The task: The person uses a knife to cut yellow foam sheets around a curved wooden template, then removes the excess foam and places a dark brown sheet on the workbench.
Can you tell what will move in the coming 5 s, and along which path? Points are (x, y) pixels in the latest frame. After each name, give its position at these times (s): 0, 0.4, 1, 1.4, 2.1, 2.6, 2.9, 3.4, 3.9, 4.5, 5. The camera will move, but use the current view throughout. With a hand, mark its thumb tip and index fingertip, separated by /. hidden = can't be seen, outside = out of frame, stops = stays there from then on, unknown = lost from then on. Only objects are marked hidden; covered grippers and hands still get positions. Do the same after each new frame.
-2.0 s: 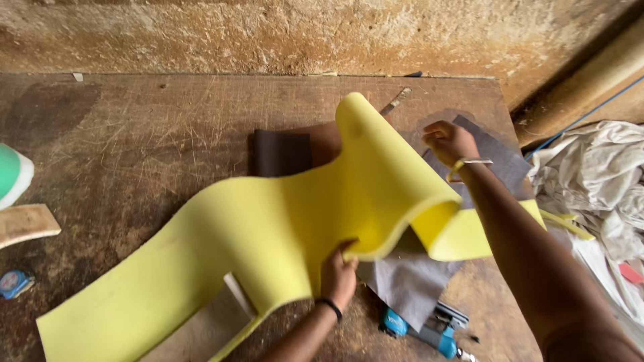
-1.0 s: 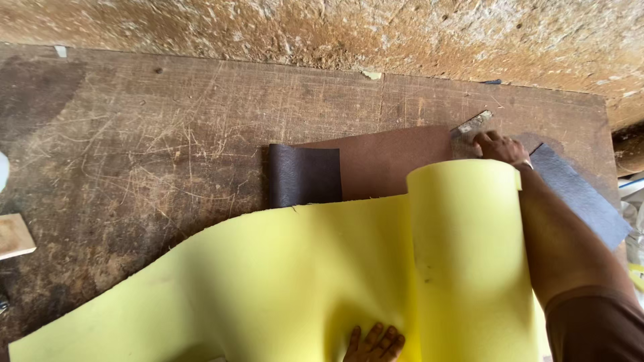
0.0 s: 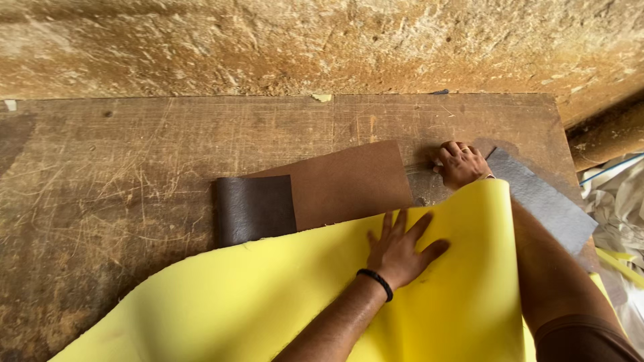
large yellow foam sheet: (372, 271) (400, 277) (356, 316) (304, 307) (160, 361) (171, 318) (160, 319) (159, 323) (164, 328) (146, 337) (178, 309)
long metal knife blade: (439, 161) (447, 139) hidden outside outside outside outside outside outside outside outside
left hand: (445, 250)/(424, 213) (416, 285)/(411, 236) (287, 346)/(289, 322) outside outside outside outside outside outside outside outside
right hand: (437, 168)/(438, 153) (473, 173)/(481, 167) (494, 226)/(469, 236) outside outside outside outside outside outside (100, 359)/(86, 356) (117, 350)/(103, 346)

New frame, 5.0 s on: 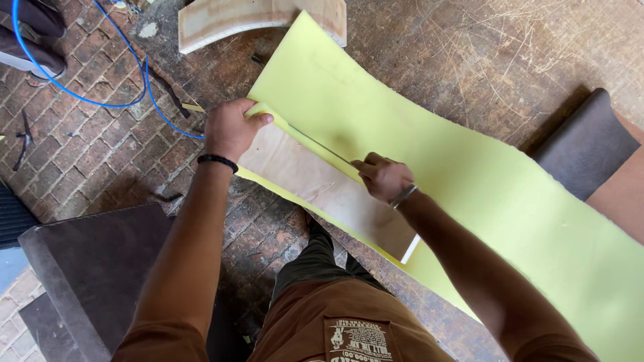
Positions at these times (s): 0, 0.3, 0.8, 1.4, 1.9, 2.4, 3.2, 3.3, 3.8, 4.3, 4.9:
large yellow foam sheet: (488, 201) (493, 197) (493, 197) (493, 197) (502, 200) (507, 213) (489, 228) (488, 229) (497, 237) (508, 247) (511, 238)
long metal knife blade: (322, 146) (330, 155) (331, 163) (347, 164) (359, 157) (358, 162) (345, 162) (361, 174) (387, 195) (418, 220) (420, 215)
curved wooden template on foam: (324, 186) (336, 193) (339, 203) (341, 195) (338, 189) (343, 195) (324, 188) (324, 188) (326, 189) (333, 193) (330, 181)
left hand: (268, 120)/(255, 102) (333, 184)/(293, 152) (341, 197)/(297, 160) (280, 140)/(246, 132) (285, 99)/(276, 92) (299, 98)/(276, 97) (281, 84)/(268, 89) (278, 82)/(266, 84) (280, 78)/(267, 84) (287, 81)/(268, 84) (273, 74)/(259, 77)
right hand: (365, 177)/(356, 164) (372, 187)/(363, 174) (381, 188)/(364, 175) (388, 189)/(381, 179) (409, 181)/(401, 173) (404, 193)/(397, 181) (373, 186)/(367, 175) (396, 203)/(389, 191) (430, 228)/(422, 215) (462, 257)/(455, 247) (458, 244)/(451, 234)

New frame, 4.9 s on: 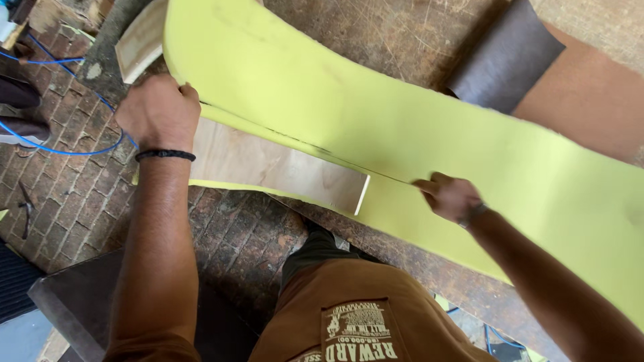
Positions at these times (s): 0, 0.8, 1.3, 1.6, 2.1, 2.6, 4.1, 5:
large yellow foam sheet: (458, 166) (440, 163) (429, 145) (420, 174) (452, 199) (470, 178) (456, 158) (456, 158)
long metal knife blade: (382, 175) (457, 62) (425, 128) (408, 161) (384, 210) (532, 33) (365, 161) (373, 166)
curved wooden template on foam: (267, 166) (238, 162) (238, 201) (261, 218) (256, 218) (252, 173) (248, 139) (244, 138)
left hand: (185, 87)/(173, 94) (131, 110)/(120, 110) (123, 211)/(116, 205) (151, 254)/(143, 247) (148, 254)/(151, 255) (170, 88)/(158, 95) (356, 184)/(337, 160) (351, 182)/(333, 156)
right hand: (424, 190)/(416, 184) (466, 122)/(469, 112) (387, 106)/(386, 103) (381, 161)/(379, 162) (396, 216)/(394, 213) (527, 64)/(493, 76) (409, 181)/(402, 172) (414, 185)/(409, 178)

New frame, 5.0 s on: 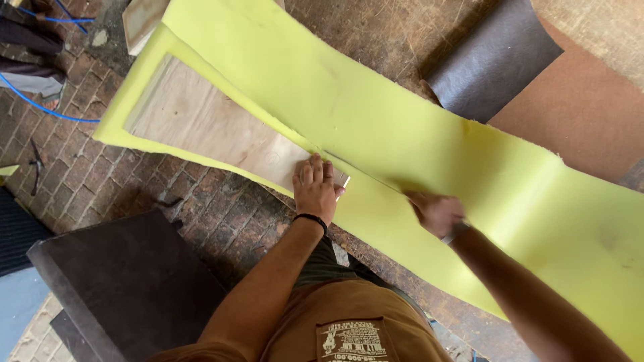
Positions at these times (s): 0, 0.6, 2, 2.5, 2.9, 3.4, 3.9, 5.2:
long metal knife blade: (368, 174) (427, 201) (348, 183) (349, 206) (388, 160) (386, 135) (367, 124) (321, 127)
curved wooden template on foam: (236, 131) (237, 128) (229, 134) (229, 131) (233, 130) (243, 123) (248, 125) (264, 134)
left hand: (342, 188)/(327, 159) (345, 192)/(330, 159) (339, 176)/(340, 154) (338, 177)/(340, 154) (328, 181)/(334, 161) (322, 188)/(327, 167) (339, 194)/(326, 173) (349, 194)/(344, 190)
right hand: (409, 200)/(404, 191) (425, 259)/(426, 244) (328, 238)/(344, 218) (339, 244)/(353, 226) (365, 216)/(373, 211) (347, 181)/(347, 180) (356, 186)/(356, 169) (349, 178)/(353, 186)

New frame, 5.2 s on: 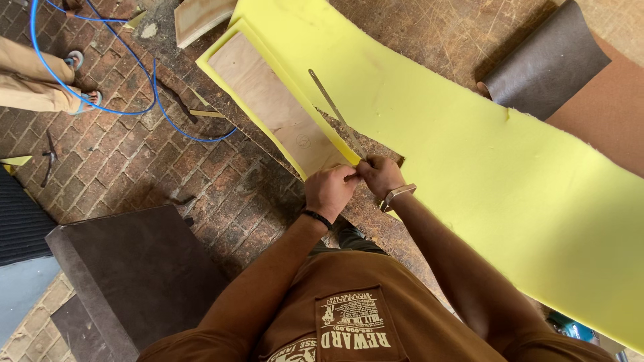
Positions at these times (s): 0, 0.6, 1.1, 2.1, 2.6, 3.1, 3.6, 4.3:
long metal knife blade: (336, 113) (361, 109) (378, 110) (310, 174) (302, 161) (307, 188) (317, 143) (473, 197)
curved wooden template on foam: (282, 113) (289, 112) (289, 113) (291, 114) (286, 114) (280, 114) (283, 110) (273, 127)
left hand: (358, 178)/(353, 174) (366, 168)/(359, 164) (350, 163)/(346, 163) (340, 200)/(335, 190) (334, 196)/(331, 191) (337, 194)/(336, 181) (334, 193)/(327, 186) (308, 188)/(309, 169)
right hand: (358, 164)/(360, 173) (364, 172)/(361, 167) (356, 172)/(353, 169) (346, 197)/(345, 184) (344, 187)/(346, 174) (335, 213)/(339, 194) (342, 190)/(346, 185) (411, 228)/(409, 221)

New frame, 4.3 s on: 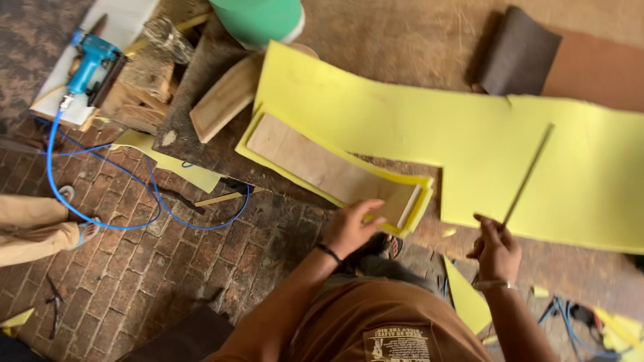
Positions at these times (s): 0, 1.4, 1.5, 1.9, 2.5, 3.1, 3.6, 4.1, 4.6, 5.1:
long metal knife blade: (527, 176) (225, 113) (219, 108) (229, 80) (259, 73) (274, 70) (276, 69) (217, 123) (217, 130) (221, 107)
curved wooden template on foam: (330, 173) (308, 155) (306, 156) (309, 157) (310, 158) (309, 161) (318, 150) (308, 149) (316, 157) (309, 149)
small yellow foam scrap: hidden hidden hidden hidden hidden hidden (244, 77) (253, 56) (262, 35) (262, 35)
left hand: (381, 217)/(376, 199) (261, 117)/(258, 104) (261, 118)/(258, 107) (262, 117)/(258, 109) (263, 108)/(262, 109) (254, 111)/(259, 115) (257, 132)/(257, 132) (251, 132)/(249, 129) (257, 134)/(261, 136) (261, 128)/(255, 123)
right hand: (485, 219)/(476, 215) (264, 107)/(265, 104) (267, 107)/(267, 106) (269, 109)/(272, 113) (269, 124)/(274, 121) (270, 125)/(271, 122) (278, 99)/(275, 91) (251, 127)/(251, 118) (254, 127)/(253, 119) (258, 115)/(254, 104)

